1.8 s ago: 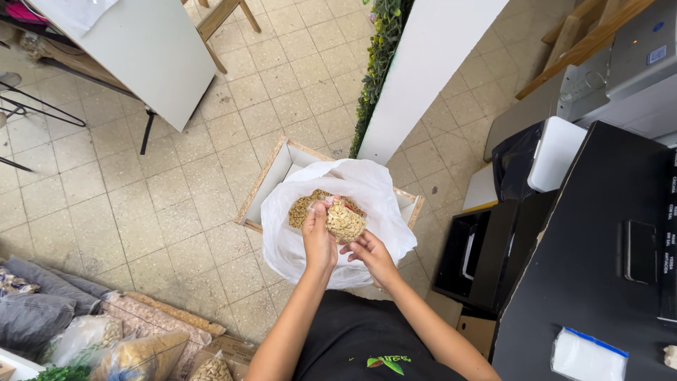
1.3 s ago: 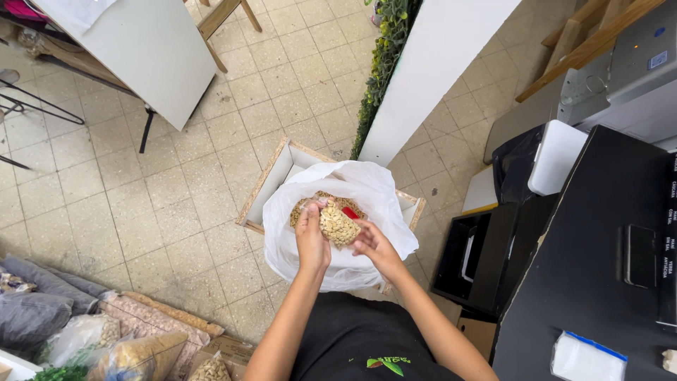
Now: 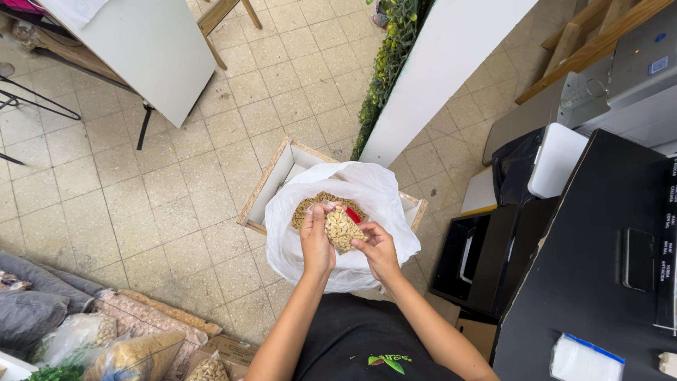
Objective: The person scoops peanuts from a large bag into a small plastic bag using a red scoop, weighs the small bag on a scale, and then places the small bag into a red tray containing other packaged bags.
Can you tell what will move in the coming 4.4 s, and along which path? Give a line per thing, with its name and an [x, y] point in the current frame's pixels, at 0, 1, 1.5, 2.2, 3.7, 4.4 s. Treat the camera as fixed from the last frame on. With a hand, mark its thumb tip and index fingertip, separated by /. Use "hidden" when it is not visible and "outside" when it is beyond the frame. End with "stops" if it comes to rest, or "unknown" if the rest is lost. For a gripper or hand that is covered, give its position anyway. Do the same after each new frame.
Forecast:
small clear bag of peanuts: [343, 230] [349, 227] [355, 238] [343, 261] outside outside
left hand: [315, 205]/[329, 210] [361, 234]/[361, 201] [358, 223]/[366, 220] [341, 247]/[351, 242] outside [458, 356]/[460, 354]
right hand: [350, 239]/[357, 227] [341, 248]/[343, 219] [344, 250]/[347, 225] [396, 347]/[378, 335] outside outside

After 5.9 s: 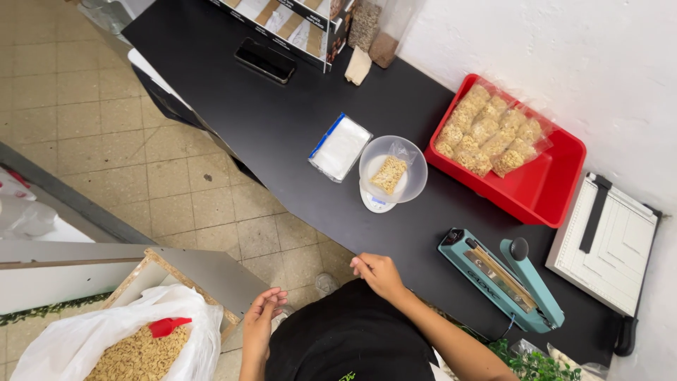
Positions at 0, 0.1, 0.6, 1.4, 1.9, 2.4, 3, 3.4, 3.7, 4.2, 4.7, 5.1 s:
red plastic scoop: [167, 326] [167, 326] [167, 326] [167, 326] [158, 329] [139, 360] [158, 375] [130, 366] [147, 357] [175, 357] [173, 356] [163, 349]
left hand: [274, 297]/[281, 289] [273, 297]/[280, 290] outside outside outside outside outside outside outside outside [143, 380]/outside [135, 364]/[138, 363]
right hand: [356, 260]/[352, 269] [345, 264]/[343, 275] [311, 291]/[312, 296] [180, 335]/[185, 338] [163, 334]/[153, 327] [151, 350]/[127, 354] [161, 376]/[150, 376] [138, 359]/[124, 359] [162, 356]/[144, 349] [186, 360]/[165, 357] [183, 356]/[163, 353] [173, 353]/[155, 347]

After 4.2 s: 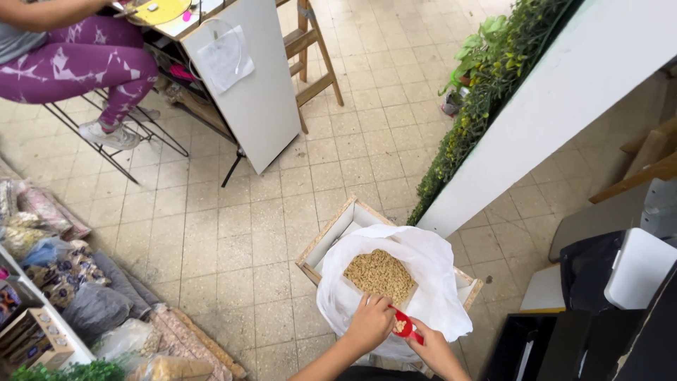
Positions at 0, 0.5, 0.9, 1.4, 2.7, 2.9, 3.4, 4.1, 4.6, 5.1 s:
red plastic scoop: [403, 325] [404, 323] [410, 314] [408, 315] [420, 315] [432, 326] outside outside outside outside
left hand: [395, 319]/[391, 313] [395, 307]/[394, 309] [402, 296]/[400, 296] [405, 306]/[402, 292] [352, 262]/[352, 250] [371, 289]/[375, 285] [484, 371]/[481, 366] outside outside outside
right hand: [406, 340]/[404, 318] [409, 337]/[408, 315] [412, 328]/[413, 308] [410, 325]/[410, 308] [426, 334]/[432, 313] [441, 348]/[448, 326] outside outside outside outside

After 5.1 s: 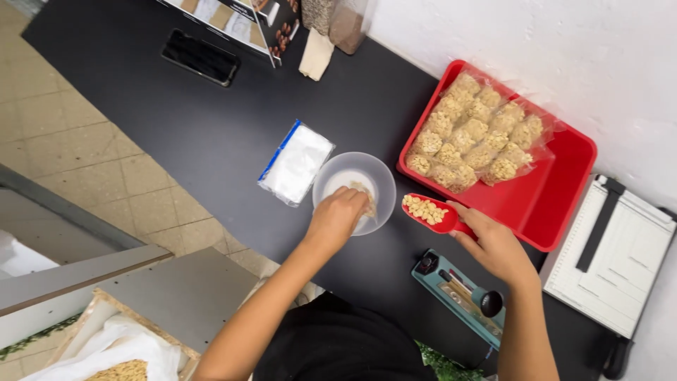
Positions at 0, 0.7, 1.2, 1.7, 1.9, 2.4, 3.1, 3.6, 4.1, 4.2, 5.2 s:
small clear bag of peanuts: [363, 201] [354, 211] [351, 216] [350, 219] [350, 219] [357, 213] [364, 206] [357, 207] [362, 195] [364, 194] [359, 194]
red plastic scoop: [432, 214] [398, 216] [399, 217] [393, 224] [386, 231] [379, 220] [389, 196] [381, 189] [405, 176] [408, 179] [414, 235]
left hand: [366, 207]/[363, 206] [354, 209]/[350, 208] [341, 219]/[340, 216] [339, 223]/[351, 206] [346, 224]/[354, 198] [355, 218]/[361, 196] [361, 183]/[364, 183] [356, 186]/[361, 179] [354, 180]/[361, 163] [361, 181]/[370, 164] [357, 195]/[357, 197]
right hand: [451, 234]/[451, 205] [412, 241]/[418, 213] [415, 242]/[419, 215] [410, 248]/[413, 219] [405, 250]/[406, 219] [402, 239]/[396, 211] [402, 205]/[399, 183] [397, 207]/[391, 181] [423, 205]/[427, 170] [426, 210]/[432, 176] [426, 263]/[437, 236]

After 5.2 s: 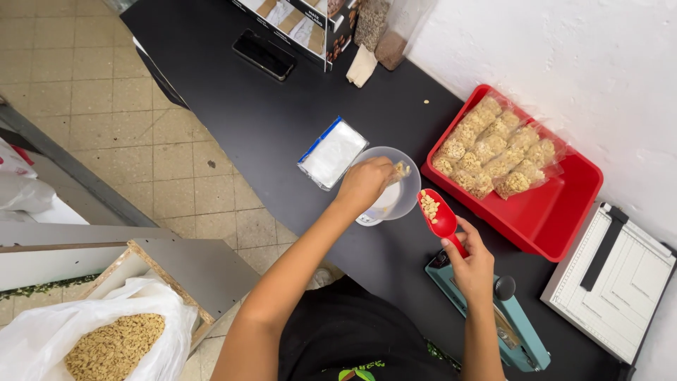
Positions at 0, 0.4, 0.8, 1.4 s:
small clear bag of peanuts: [394, 173] [376, 179] [284, 261] outside
red plastic scoop: [438, 215] [434, 203] [371, 209] [134, 335]
left hand: [391, 176]/[389, 179] [370, 180]/[373, 177] [278, 273]/[281, 267] outside
right hand: [446, 240]/[458, 217] [440, 227]/[452, 205] [385, 229]/[387, 204] [161, 329]/[130, 321]

